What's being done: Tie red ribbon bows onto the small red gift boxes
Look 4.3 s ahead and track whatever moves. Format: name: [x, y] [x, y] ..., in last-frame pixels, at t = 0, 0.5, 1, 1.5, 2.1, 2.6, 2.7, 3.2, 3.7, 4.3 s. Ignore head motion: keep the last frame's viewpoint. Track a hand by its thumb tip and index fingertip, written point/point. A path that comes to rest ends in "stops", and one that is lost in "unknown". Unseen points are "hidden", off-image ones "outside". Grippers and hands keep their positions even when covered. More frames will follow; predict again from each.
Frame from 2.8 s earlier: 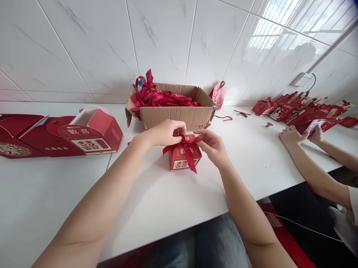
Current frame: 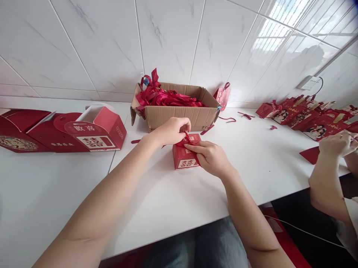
small red gift box: [186, 153] [187, 153] [188, 153] [188, 153] [192, 153] [192, 153] [192, 153] [232, 129] [242, 126] [264, 129]
red satin ribbon: [183, 142] [183, 141] [185, 139] [186, 140] [198, 143] [198, 143] [198, 143] [236, 121] [244, 115] [265, 118]
left hand: [183, 135]/[188, 134] [181, 133]/[185, 133] [182, 133]/[187, 132] [180, 135]/[184, 132] [183, 133]/[183, 129] [183, 150]/[178, 139] [178, 149]/[173, 138] [167, 145]/[162, 135] [171, 149]/[165, 139] [176, 151]/[168, 142]
right hand: [199, 151]/[185, 147] [200, 151]/[186, 145] [201, 148]/[189, 142] [202, 150]/[189, 145] [223, 134]/[221, 125] [217, 130]/[215, 141] [210, 143]/[209, 127] [229, 140]/[254, 122] [219, 136]/[221, 131] [216, 141]/[221, 135]

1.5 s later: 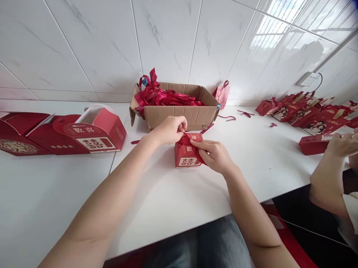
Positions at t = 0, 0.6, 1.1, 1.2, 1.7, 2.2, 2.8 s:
small red gift box: [189, 152] [192, 152] [192, 152] [192, 152] [232, 127] [242, 124] [263, 127]
red satin ribbon: [186, 139] [198, 142] [198, 142] [198, 142] [235, 119] [243, 113] [264, 115]
left hand: [180, 135]/[184, 132] [182, 132]/[182, 129] [183, 150]/[178, 139] [179, 149]/[173, 138] [167, 145]/[161, 135] [171, 148]/[165, 139] [176, 150]/[168, 142]
right hand: [202, 149]/[189, 145] [223, 132]/[221, 123] [216, 128]/[215, 139] [210, 142]/[208, 126] [229, 138]/[253, 119] [218, 134]/[221, 130] [216, 140]/[221, 133]

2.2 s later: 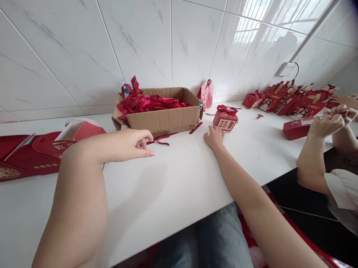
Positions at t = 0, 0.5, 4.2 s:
small red gift box: [225, 121] [243, 121] [243, 121]
red satin ribbon: [227, 110] [246, 110] hidden
left hand: [155, 154]/[151, 145] [160, 155]/[154, 147] [149, 165]/[152, 161]

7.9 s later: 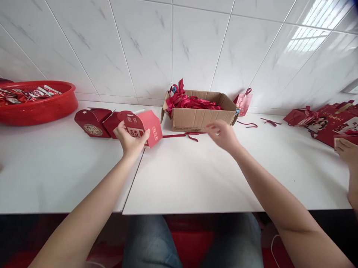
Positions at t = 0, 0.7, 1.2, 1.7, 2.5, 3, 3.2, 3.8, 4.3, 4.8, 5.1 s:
small red gift box: [142, 129] [180, 149] [181, 148] [184, 153] [189, 157] [191, 161] [192, 161] [189, 153] stops
red satin ribbon: hidden [211, 98] [241, 141] [227, 155] [227, 155] [227, 155] [227, 155] [219, 154] [217, 139] [215, 148] [212, 150]
left hand: [149, 132]/[128, 120] [169, 159]/[156, 124] [172, 155]/[173, 129] [176, 145]/[181, 126] [184, 148]/[188, 136] [187, 149]/[188, 141] [185, 150]/[188, 150] [188, 147]/[183, 142] stops
right hand: [208, 129]/[206, 128] [216, 97]/[213, 95] [243, 124]/[238, 117] [204, 144]/[202, 130] [197, 153]/[195, 153] [194, 160]/[191, 145] [194, 160]/[192, 149] [223, 153]/[215, 149] [238, 130]/[234, 125] [231, 158]/[222, 154] [217, 155]/[218, 155]

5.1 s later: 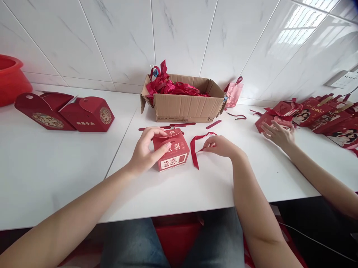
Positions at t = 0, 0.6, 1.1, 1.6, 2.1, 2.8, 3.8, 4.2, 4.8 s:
small red gift box: [171, 150] [173, 151] [174, 151] [175, 154] [176, 159] [176, 165] [174, 178] [175, 180] [174, 172]
red satin ribbon: [197, 145] [191, 150] [193, 153] [194, 158] [193, 160] [186, 157] [173, 155] [171, 154] [168, 152]
left hand: [169, 143]/[165, 137] [174, 151]/[169, 135] [177, 156]/[173, 137] [178, 161]/[177, 141] [169, 147]/[174, 139] [168, 149]/[171, 145] [153, 128]/[155, 133] [146, 128]/[145, 127] [131, 123]/[134, 119]
right hand: [203, 150]/[204, 150] [191, 141]/[199, 155] [187, 141]/[196, 153] [182, 150]/[189, 148] [183, 154]/[179, 153] [184, 151]/[176, 147] [194, 171]/[178, 142] [185, 172]/[180, 159] [181, 167]/[182, 163]

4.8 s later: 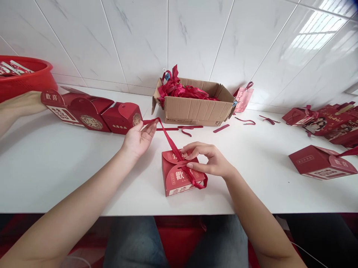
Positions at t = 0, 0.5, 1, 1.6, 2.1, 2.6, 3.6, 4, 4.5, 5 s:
small red gift box: [181, 173] [185, 150] [181, 152] [183, 149] stops
red satin ribbon: [176, 153] [188, 152] [186, 146] [177, 139] [175, 141] [176, 135] [179, 132] [183, 132] [189, 133] [189, 132]
left hand: [143, 123]/[146, 119] [180, 150]/[182, 141] [182, 158]/[188, 143] [173, 146]/[177, 126] [170, 160]/[170, 157] [148, 152]/[149, 143] [168, 158]/[170, 146] [163, 131]/[167, 127] [183, 117]/[178, 123] [198, 115]/[187, 128]
right hand: [189, 168]/[190, 164] [190, 144]/[192, 147] [196, 140]/[197, 151] [201, 130]/[190, 132] [209, 126]/[198, 126] [224, 124]/[218, 126] [205, 131]/[193, 134] [218, 123]/[209, 125] [218, 114]/[213, 122] [206, 116]/[201, 124]

